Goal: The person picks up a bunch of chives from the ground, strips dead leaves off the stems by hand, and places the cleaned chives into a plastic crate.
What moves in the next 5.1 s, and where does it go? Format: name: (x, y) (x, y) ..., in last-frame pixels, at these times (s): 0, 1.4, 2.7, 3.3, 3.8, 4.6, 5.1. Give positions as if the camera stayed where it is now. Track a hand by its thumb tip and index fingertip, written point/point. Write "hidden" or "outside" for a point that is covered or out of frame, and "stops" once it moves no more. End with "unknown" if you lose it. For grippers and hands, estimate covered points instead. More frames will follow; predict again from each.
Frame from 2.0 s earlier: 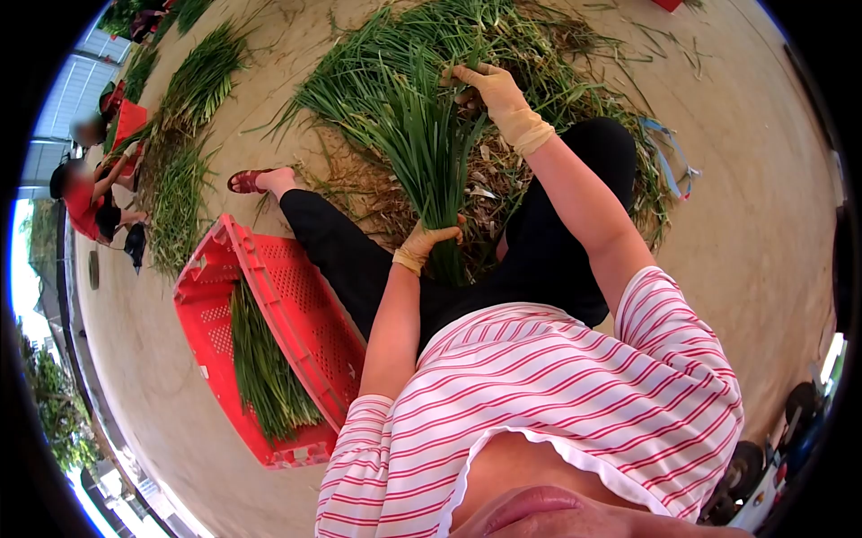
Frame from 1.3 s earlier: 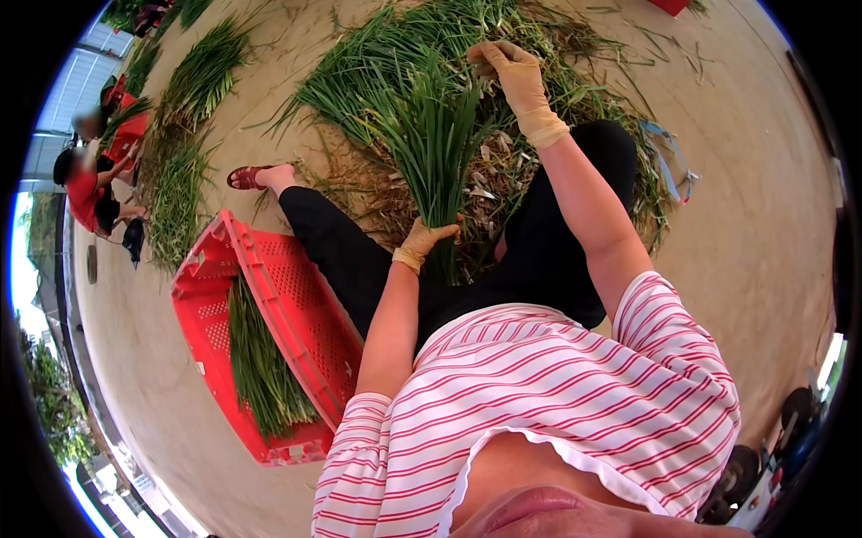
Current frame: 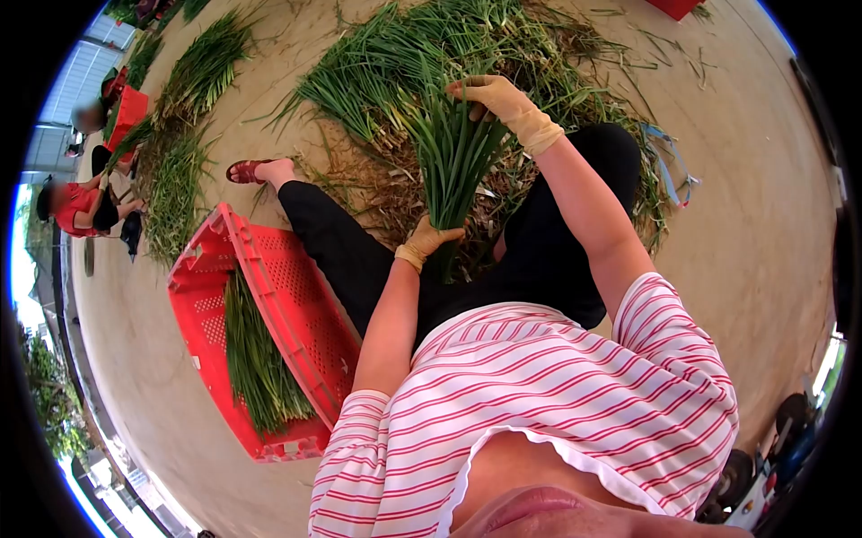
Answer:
right hand: (457, 85)/(452, 88) (462, 78)/(455, 87) (457, 108)/(446, 98) (452, 103)/(451, 105) (446, 103)/(443, 103) (442, 120)/(443, 115) (450, 128)/(445, 116)

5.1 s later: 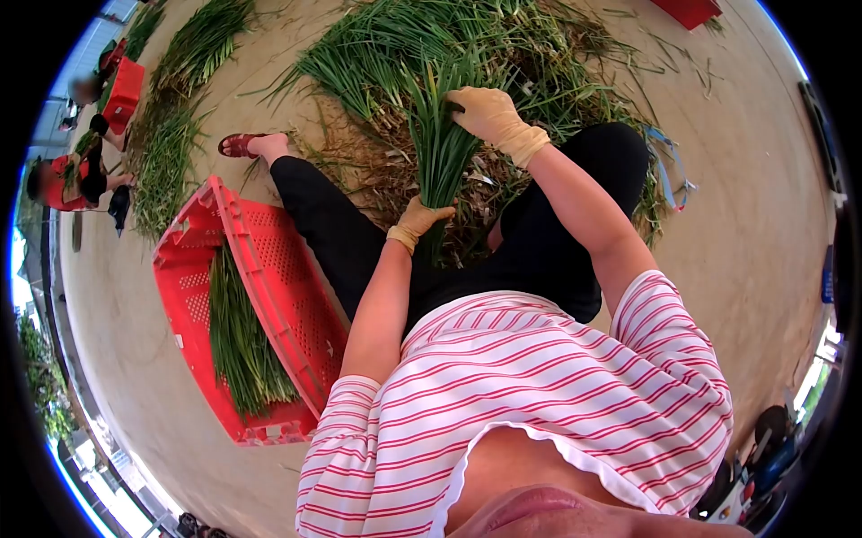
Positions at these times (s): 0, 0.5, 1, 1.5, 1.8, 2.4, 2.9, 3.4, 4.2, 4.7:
bunch of green chives: (440, 161) (445, 163) (437, 157) (447, 158) (437, 157) (439, 158) (441, 157) (443, 160) (447, 165) (389, 142)
left hand: (454, 208)/(453, 198) (457, 211)/(455, 199) (450, 204)/(448, 196) (454, 202)/(452, 196) (449, 203)/(446, 195) (448, 203)/(446, 196) (450, 205)/(448, 197) (452, 205)/(449, 197) (454, 207)/(451, 199) (423, 165)/(417, 162)
right hand: (456, 110)/(452, 98) (454, 115)/(462, 114) (451, 99)/(449, 83) (474, 67)/(471, 75) (455, 92)/(455, 95) (480, 68)/(491, 73) (450, 97)/(452, 99) (450, 86)/(448, 88) (448, 88)/(434, 94) (446, 85)/(465, 58)

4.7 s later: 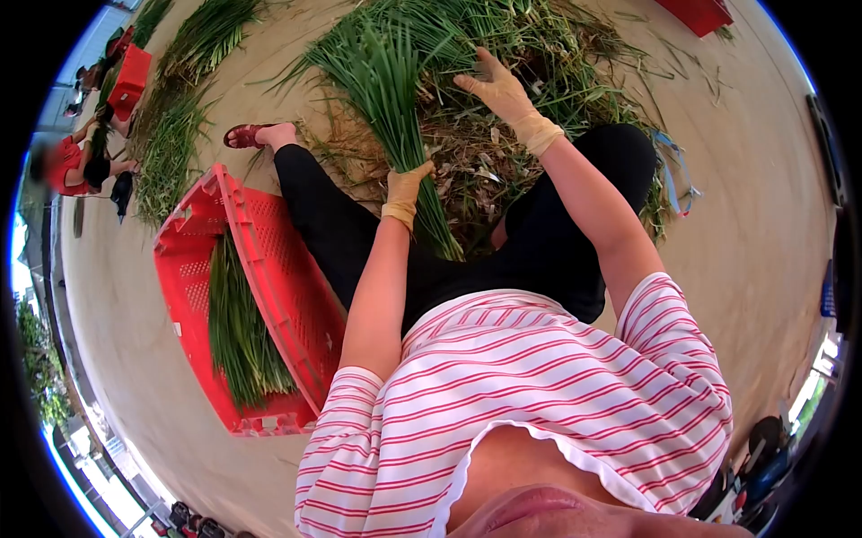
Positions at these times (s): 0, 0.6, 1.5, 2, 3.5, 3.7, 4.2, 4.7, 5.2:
bunch of green chives: (397, 134) (379, 152) (399, 145) (400, 148) (423, 151) (429, 150) (437, 153) (433, 152) (440, 152)
left hand: (431, 159)/(424, 156) (400, 152)/(395, 134) (428, 177)/(423, 162) (425, 186)/(429, 173) (445, 189)/(447, 181) (448, 189)/(450, 181) (456, 196)/(457, 185) stops
right hand: (457, 80)/(477, 54) (411, 186)/(417, 187) (411, 167)/(417, 154) (427, 153)/(445, 164) (485, 58)/(472, 64) (467, 55)/(454, 61) (438, 107)/(442, 96) (439, 108)/(440, 105) (460, 76)/(459, 82)

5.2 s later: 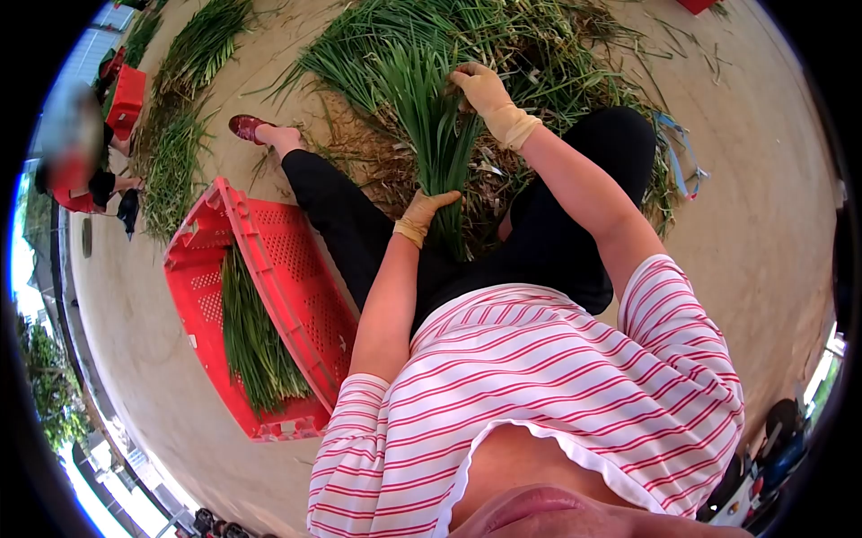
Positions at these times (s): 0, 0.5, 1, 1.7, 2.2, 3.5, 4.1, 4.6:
bunch of green chives: (439, 151) (460, 155) (461, 156) (466, 154) (473, 156) (462, 155) stops
left hand: (457, 193)/(457, 185) (469, 201)/(464, 186) (473, 201)/(468, 187) (475, 203)/(466, 190) (477, 206)/(471, 193) (472, 198)/(460, 190) stops
right hand: (452, 73)/(451, 78) (445, 56)/(448, 48) (445, 65)/(449, 65) (460, 50)/(457, 44) (452, 57)/(455, 53) (465, 96)/(455, 97) (449, 85)/(454, 85) (449, 111)/(456, 91)

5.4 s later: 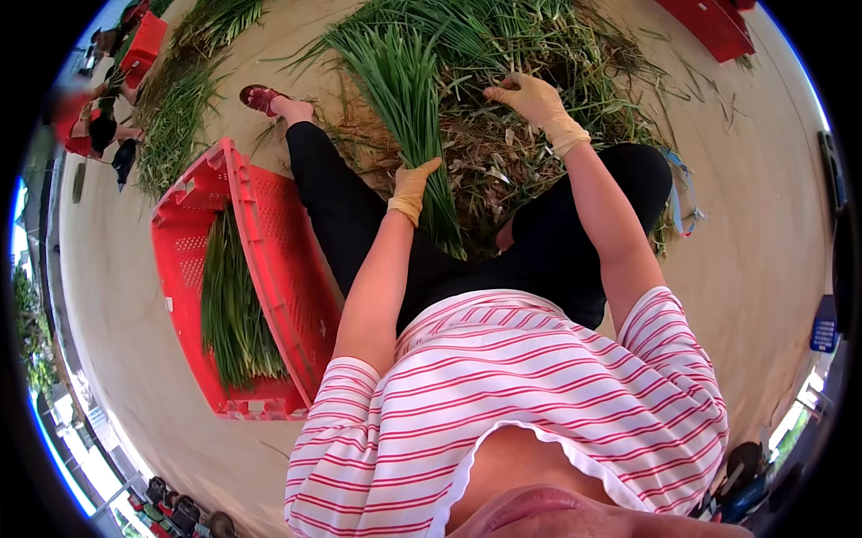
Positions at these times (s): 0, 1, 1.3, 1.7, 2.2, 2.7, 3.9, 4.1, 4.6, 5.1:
bunch of green chives: (414, 134) (403, 129) (402, 129) (368, 101) (310, 156) (302, 161) (339, 121) (353, 128) (395, 115) (424, 122)
left hand: (442, 156)/(422, 159) (398, 122)/(411, 122) (398, 131)/(416, 107) (389, 103)/(391, 66) (279, 141)/(276, 116) (276, 146)/(271, 128) (375, 137)/(376, 118) (376, 143)/(384, 117) (432, 146)/(431, 131) (450, 157)/(445, 152)
right hand: (486, 93)/(507, 87) (422, 169)/(419, 153) (430, 154)/(411, 148) (421, 120)/(418, 117) (510, 67)/(474, 78) (492, 116)/(498, 116) (412, 196)/(419, 149) (412, 215)/(401, 187) (401, 106)/(388, 97) (411, 103)/(421, 99)

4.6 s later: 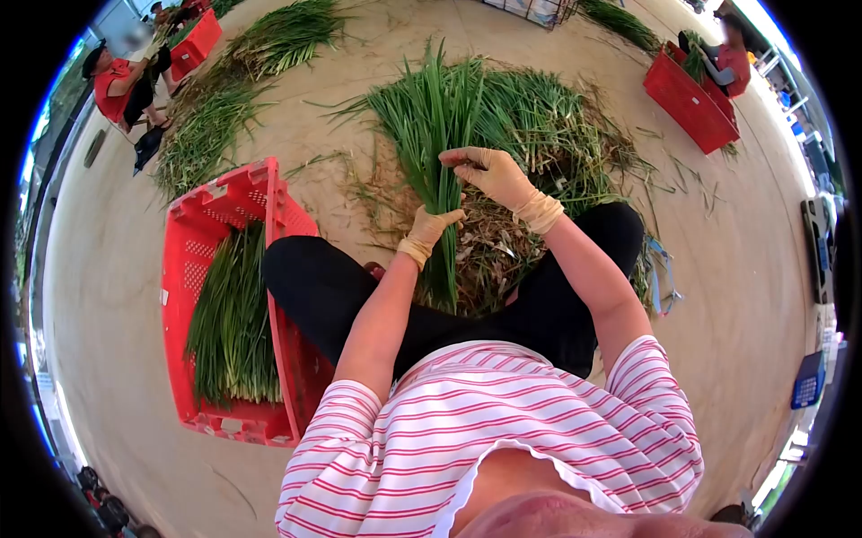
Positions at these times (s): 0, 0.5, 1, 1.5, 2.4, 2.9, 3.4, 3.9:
bunch of green chives: (438, 178) (458, 190) (451, 184) (453, 178) (459, 177) (465, 186) (467, 192) (478, 198)
left hand: (463, 210)/(463, 198) (474, 222)/(470, 219) (473, 221)/(468, 215) (474, 223)/(470, 214) (480, 225)/(479, 211) (484, 227)/(486, 215) (482, 231)/(486, 220) (488, 238)/(492, 225)
right hand: (458, 167)/(448, 158) (460, 169)/(465, 168) (462, 170)/(462, 171) (470, 162)/(462, 173) (580, 112)/(578, 104) (575, 117)/(567, 112) (558, 120)/(551, 120) (547, 126)/(535, 130)

